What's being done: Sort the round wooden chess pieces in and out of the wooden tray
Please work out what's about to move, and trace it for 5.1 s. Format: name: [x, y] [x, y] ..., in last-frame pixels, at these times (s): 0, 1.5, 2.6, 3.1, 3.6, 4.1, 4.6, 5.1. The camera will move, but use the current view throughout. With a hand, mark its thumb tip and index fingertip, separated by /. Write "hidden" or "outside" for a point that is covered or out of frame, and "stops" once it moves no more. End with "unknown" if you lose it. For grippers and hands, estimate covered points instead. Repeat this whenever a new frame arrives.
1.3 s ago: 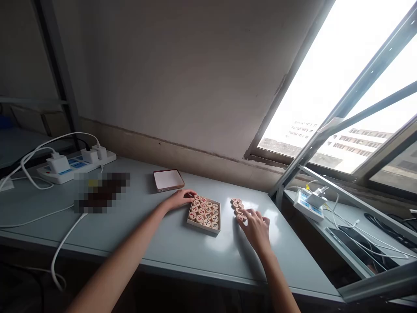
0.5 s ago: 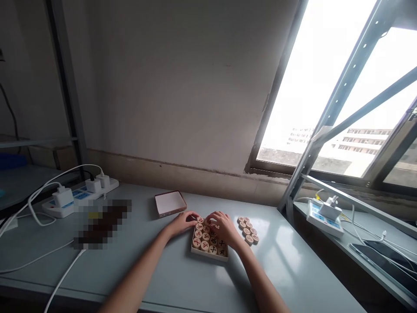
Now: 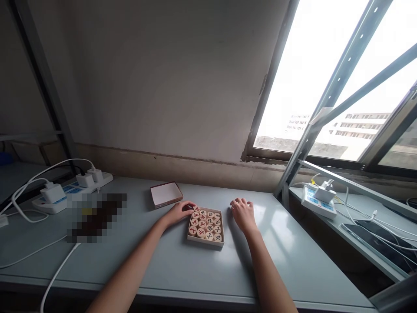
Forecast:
round wooden chess piece: hidden hidden [207, 223] [203, 228] [236, 222] hidden hidden hidden
round wooden chess piece: hidden hidden hidden hidden hidden [203, 214] [203, 202] [212, 204]
right hand: [236, 207]/[231, 206] [208, 226]/[201, 221] [214, 225]/[208, 220] [207, 233]/[205, 226] [238, 227]/[233, 220] [214, 213]/[208, 204] [203, 204]/[204, 201] [219, 206]/[215, 200]

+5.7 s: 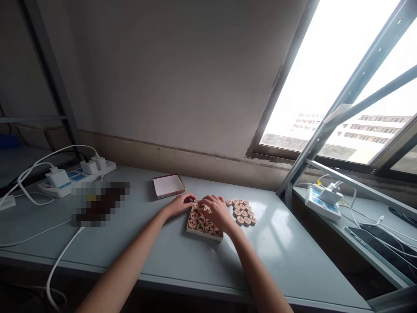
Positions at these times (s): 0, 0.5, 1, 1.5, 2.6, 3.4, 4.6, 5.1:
round wooden chess piece: [198, 207] [228, 204] [230, 205] [230, 205] [230, 205] hidden hidden hidden
round wooden chess piece: hidden [194, 215] [193, 213] [226, 205] [232, 211] hidden hidden hidden
round wooden chess piece: [192, 223] [192, 223] [192, 223] [192, 223] [195, 220] [230, 216] hidden hidden
right hand: [202, 209]/[199, 203] [231, 206]/[228, 204] [199, 221]/[189, 215] [226, 206]/[223, 205] [198, 221]/[194, 218] [234, 219]/[228, 216] [218, 211]/[217, 210] [217, 210]/[214, 209]

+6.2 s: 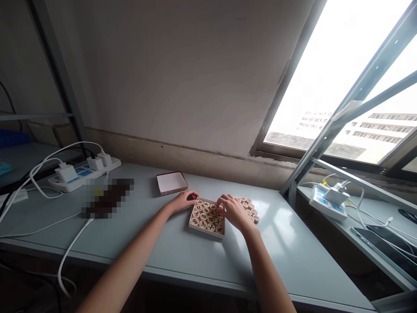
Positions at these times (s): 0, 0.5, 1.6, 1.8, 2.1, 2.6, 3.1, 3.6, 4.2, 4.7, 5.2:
round wooden chess piece: [220, 210] [220, 208] [227, 199] [227, 200] [227, 201] [227, 202] hidden hidden hidden hidden hidden
round wooden chess piece: hidden hidden hidden hidden hidden hidden hidden [216, 214] [218, 214] [223, 202] [227, 204]
left hand: [198, 202]/[200, 198] [198, 202]/[199, 198] [198, 202]/[200, 199] [198, 202]/[200, 199] [198, 202]/[200, 198] [198, 202]/[200, 198] [198, 202]/[200, 199] [195, 198]/[196, 197] [195, 199]/[197, 198] [191, 198]/[194, 196] [190, 197]/[194, 196]
right hand: [219, 208]/[218, 209] [219, 207]/[218, 208] [228, 195]/[229, 197] [228, 197]/[229, 200] [227, 197]/[227, 196] [233, 198]/[232, 198] [226, 199]/[224, 199] [214, 214]/[211, 211] [216, 209]/[216, 210] [223, 200]/[223, 200] [226, 204]/[225, 203]

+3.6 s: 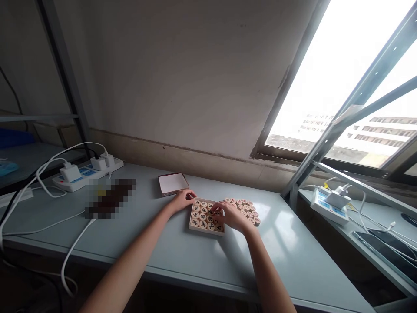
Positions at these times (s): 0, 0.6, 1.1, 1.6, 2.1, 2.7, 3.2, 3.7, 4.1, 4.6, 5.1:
round wooden chess piece: [217, 216] [219, 215] [224, 203] [227, 206] hidden hidden hidden hidden hidden hidden hidden
round wooden chess piece: hidden hidden [212, 219] [212, 219] [211, 217] [222, 205] [230, 209] hidden hidden hidden hidden
round wooden chess piece: hidden hidden [213, 226] [213, 226] [213, 226] [213, 226] [213, 226] [212, 222] [219, 209] [226, 211] [230, 211]
right hand: [214, 215]/[212, 212] [217, 210]/[217, 212] [224, 201]/[224, 202] [226, 206]/[225, 205] [209, 216]/[209, 216] [222, 204]/[221, 205] [229, 212]/[228, 211] [212, 226]/[210, 224] [219, 211]/[216, 210] [227, 216]/[224, 216] [230, 216]/[229, 215]

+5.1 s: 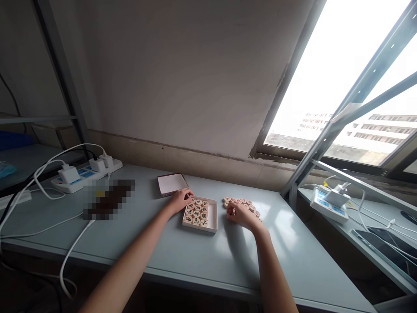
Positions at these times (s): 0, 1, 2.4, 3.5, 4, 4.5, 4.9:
round wooden chess piece: hidden hidden [203, 223] [211, 211] [226, 205] hidden hidden
round wooden chess piece: hidden hidden [200, 229] [200, 229] [200, 229] [205, 218] [222, 213]
right hand: [230, 216]/[228, 215] [209, 213]/[208, 209] [207, 213]/[208, 209] [211, 215]/[211, 210] [223, 210]/[223, 206] [206, 224]/[204, 216] [222, 219]/[220, 210]

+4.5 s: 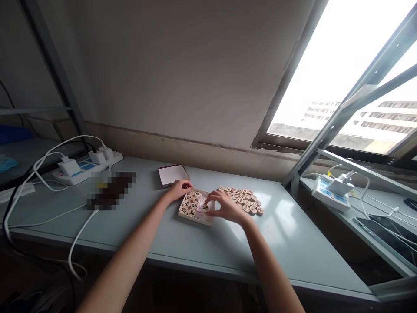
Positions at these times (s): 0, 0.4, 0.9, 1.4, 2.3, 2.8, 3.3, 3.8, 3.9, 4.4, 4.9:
square chess piece tray: [197, 207] [196, 206] [196, 212] [192, 208] [190, 204] [187, 206] [186, 207] [186, 206] [186, 207] stops
round wooden chess piece: [206, 208] [223, 203] hidden hidden hidden hidden hidden hidden hidden hidden hidden
round wooden chess piece: hidden hidden hidden [191, 201] [208, 188] hidden hidden hidden hidden hidden hidden
round wooden chess piece: hidden hidden hidden hidden hidden [183, 205] [200, 197] hidden hidden hidden hidden
round wooden chess piece: hidden hidden hidden hidden [177, 210] [177, 210] [177, 210] [177, 210] [176, 209] [219, 201] hidden
left hand: [193, 188]/[194, 189] [191, 188]/[192, 189] [192, 192]/[193, 193] [186, 188]/[188, 190] [183, 186]/[185, 187] [183, 187]/[185, 188] [184, 187]/[186, 189] [183, 186]/[185, 188] [184, 186]/[186, 188] [180, 192]/[188, 188] [183, 194]/[188, 190]
right hand: [207, 213]/[206, 206] [224, 209]/[221, 200] [209, 201]/[204, 194] [200, 196]/[200, 190] [208, 188]/[205, 188] [201, 197]/[198, 191] [198, 201]/[197, 196] [186, 212]/[179, 206] [181, 214]/[172, 212] [220, 204]/[216, 204] [186, 198]/[184, 192]

